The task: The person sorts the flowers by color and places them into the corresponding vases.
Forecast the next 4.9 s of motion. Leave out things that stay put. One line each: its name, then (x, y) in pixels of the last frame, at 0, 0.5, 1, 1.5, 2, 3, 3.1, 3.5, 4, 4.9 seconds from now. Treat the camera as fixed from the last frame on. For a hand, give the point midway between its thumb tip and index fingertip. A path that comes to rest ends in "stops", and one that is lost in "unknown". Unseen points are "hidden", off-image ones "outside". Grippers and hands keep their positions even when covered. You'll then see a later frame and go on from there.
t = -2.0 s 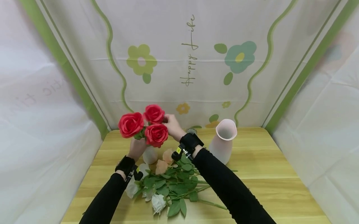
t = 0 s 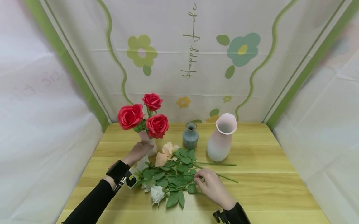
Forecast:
small white rose: (157, 194) (157, 194) (157, 194) (157, 194) (157, 194) (160, 196) (162, 196) (168, 202) (173, 197) (193, 170)
left hand: (149, 143) (158, 154) (175, 147) (185, 136) (192, 132) stops
right hand: (193, 181) (194, 184) (193, 184) (191, 186) (190, 187) (194, 188) (196, 188) (201, 185) (204, 182) (207, 176)

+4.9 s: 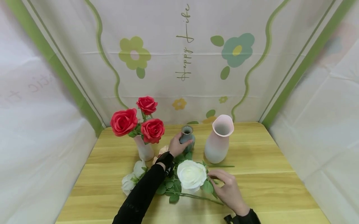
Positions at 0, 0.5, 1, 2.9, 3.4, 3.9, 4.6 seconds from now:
small white rose: (191, 175) (236, 137) (266, 133) hidden (183, 103) (183, 104) (173, 113)
right hand: (206, 180) (220, 169) (235, 160) unknown

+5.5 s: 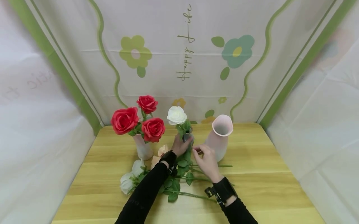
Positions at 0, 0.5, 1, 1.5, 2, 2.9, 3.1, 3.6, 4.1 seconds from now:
large white rose: (127, 183) (127, 183) (127, 183) (127, 184) (129, 184) hidden hidden (165, 190) (164, 190)
right hand: (193, 151) (189, 173) (183, 183) (178, 184) (179, 186) (196, 183) (200, 183) (207, 178) (221, 176)

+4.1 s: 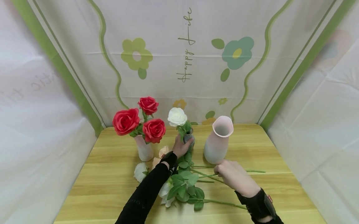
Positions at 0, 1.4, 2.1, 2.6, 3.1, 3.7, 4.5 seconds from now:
large white rose: (165, 190) (164, 130) (225, 88) (245, 83) (266, 85) (296, 88) (284, 92)
right hand: (221, 176) (227, 152) (217, 146) (213, 144) unknown

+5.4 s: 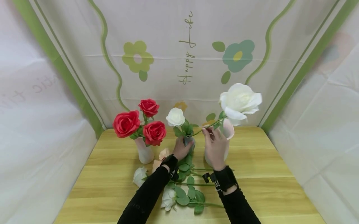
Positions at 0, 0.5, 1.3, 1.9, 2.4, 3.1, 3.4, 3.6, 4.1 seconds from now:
large white rose: (240, 103) (210, 96) (188, 113) (189, 117) stops
right hand: (203, 130) (196, 126) (186, 131) (187, 134) (190, 146) (193, 176) (192, 193) (196, 204) (203, 205)

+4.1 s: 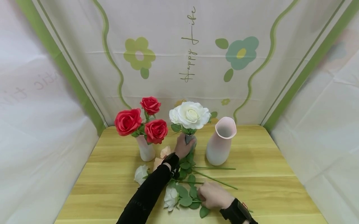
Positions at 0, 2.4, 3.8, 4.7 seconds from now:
large white rose: (171, 198) (205, 143) (277, 132) (239, 129)
right hand: (205, 203) (218, 164) (234, 148) (212, 134)

